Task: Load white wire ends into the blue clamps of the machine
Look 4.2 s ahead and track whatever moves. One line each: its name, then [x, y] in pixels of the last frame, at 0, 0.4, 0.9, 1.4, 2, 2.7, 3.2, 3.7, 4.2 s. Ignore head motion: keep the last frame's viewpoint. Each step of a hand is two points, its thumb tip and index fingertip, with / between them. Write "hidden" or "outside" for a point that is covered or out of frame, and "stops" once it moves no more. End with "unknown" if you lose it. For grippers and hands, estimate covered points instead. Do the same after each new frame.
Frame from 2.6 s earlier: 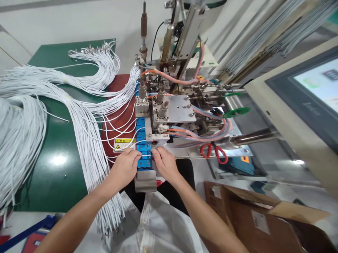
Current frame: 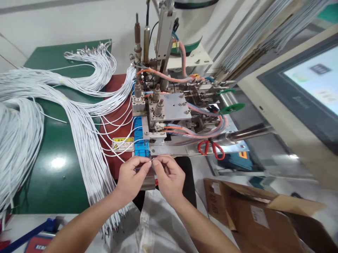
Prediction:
white wire: [147, 162] [147, 163] [146, 165] [146, 161] [144, 160] [142, 154] [142, 154] [142, 154] [131, 145]
left hand: [148, 163]/[151, 164] [147, 164]/[149, 165] [147, 165]/[149, 170] [145, 164]/[147, 165] [142, 162]/[144, 154] [135, 156]/[139, 158] [136, 155]/[139, 158] [136, 157]/[140, 158] [122, 189]/[117, 194]
right hand: [156, 161]/[154, 164] [154, 162]/[153, 166] [153, 162]/[152, 166] [154, 160]/[152, 164] [156, 156]/[155, 162] [154, 155]/[153, 158] [152, 151]/[152, 156] [152, 149]/[154, 159] [169, 147]/[165, 157]

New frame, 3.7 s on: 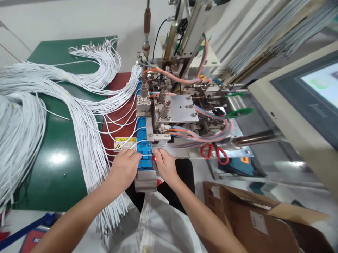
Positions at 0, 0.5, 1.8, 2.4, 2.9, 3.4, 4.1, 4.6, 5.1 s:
white wire: [145, 155] [134, 145] stops
white wire: hidden [121, 180] [156, 165] [152, 165] [150, 162] [149, 163] [151, 162] [148, 160] [145, 155]
left hand: [139, 157]/[142, 159] [123, 190]/[118, 195] [153, 166]/[157, 165] [150, 164]/[152, 171] [148, 164]/[150, 166] [147, 166]/[150, 167] [147, 166]/[148, 158] [144, 162]/[146, 161] [138, 154]/[142, 154]
right hand: [155, 150]/[157, 161] [173, 150]/[168, 160] [161, 164]/[158, 163] [157, 162]/[155, 166] [155, 160]/[153, 164] [155, 163]/[153, 165] [156, 160]/[153, 163] [159, 157]/[157, 161] [157, 155]/[155, 158]

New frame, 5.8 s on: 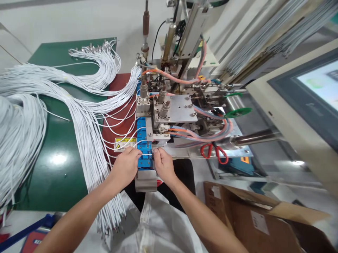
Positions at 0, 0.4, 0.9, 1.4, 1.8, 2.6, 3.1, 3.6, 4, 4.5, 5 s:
white wire: [145, 155] [134, 145] stops
white wire: hidden hidden [134, 193] [156, 168] [156, 164] [151, 163] [150, 165] [150, 163] [147, 160] [145, 155] [145, 155]
left hand: [137, 154]/[142, 156] [133, 167]/[138, 162] [131, 185]/[126, 188] [152, 169]/[157, 163] [153, 166]/[157, 168] [150, 166]/[152, 166] [148, 167]/[150, 169] [150, 166]/[152, 159] [144, 163]/[146, 161] [138, 156]/[142, 157] [138, 156]/[143, 157]
right hand: [155, 149]/[157, 160] [171, 146]/[166, 155] [172, 151]/[167, 163] [168, 167]/[164, 168] [167, 161]/[161, 161] [158, 164]/[156, 167] [157, 164]/[155, 170] [156, 162]/[156, 165] [158, 158]/[156, 161] [156, 155]/[155, 159] [155, 150]/[157, 160]

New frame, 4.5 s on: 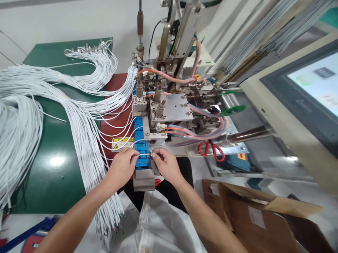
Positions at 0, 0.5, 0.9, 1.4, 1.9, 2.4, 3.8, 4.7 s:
white wire: [143, 155] [142, 155] [143, 154] [143, 154] [144, 154] [131, 147] stops
white wire: hidden hidden hidden hidden hidden [123, 182] [149, 165] [146, 165]
left hand: [136, 156]/[140, 157] [136, 156]/[141, 156] [134, 157]/[140, 156] [133, 160]/[148, 154] [134, 159]/[142, 153] [122, 184]/[126, 183] [149, 167]/[152, 168] [145, 166]/[147, 167]
right hand: [154, 154]/[153, 158] [153, 149]/[154, 159] [153, 149]/[156, 159] [153, 149]/[155, 160] [153, 149]/[155, 159] [170, 148]/[166, 157] [157, 164]/[155, 167] [153, 164]/[152, 168]

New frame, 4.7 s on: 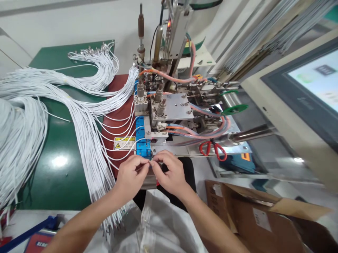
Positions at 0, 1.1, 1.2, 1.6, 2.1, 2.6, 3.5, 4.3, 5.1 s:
white wire: [147, 162] [146, 160] [146, 160] [145, 154] [144, 152] [145, 151] [133, 145] stops
left hand: [146, 164]/[149, 165] [148, 162]/[148, 157] [146, 161]/[147, 155] [139, 155]/[145, 155] [139, 154]/[143, 156] [135, 157]/[143, 153] [137, 167]/[142, 167] [150, 164]/[153, 163] [148, 162]/[148, 161]
right hand: [154, 162]/[153, 165] [154, 160]/[152, 163] [154, 159]/[152, 162] [156, 153]/[154, 157] [154, 149]/[153, 156] [160, 145]/[160, 155] [174, 161]/[163, 162] [157, 161]/[155, 163] [154, 159]/[152, 162]

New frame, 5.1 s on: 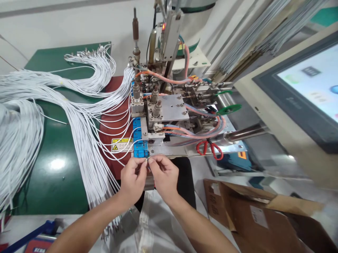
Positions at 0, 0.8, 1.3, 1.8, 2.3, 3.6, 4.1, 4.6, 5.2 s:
white wire: [145, 160] [145, 159] [145, 161] [142, 154] [142, 155] [130, 145] stops
left hand: [145, 163]/[146, 162] [145, 162]/[144, 160] [143, 163]/[145, 154] [136, 155]/[140, 156] [134, 156]/[139, 156] [150, 167]/[155, 159] [150, 165]/[154, 165] [148, 163]/[151, 165] [147, 164]/[151, 168]
right hand: [151, 160]/[149, 163] [151, 162]/[149, 166] [153, 159]/[151, 163] [153, 154]/[151, 158] [151, 149]/[153, 160] [157, 162]/[154, 164] [157, 162]/[156, 164] [155, 160]/[153, 162] [153, 162]/[153, 166]

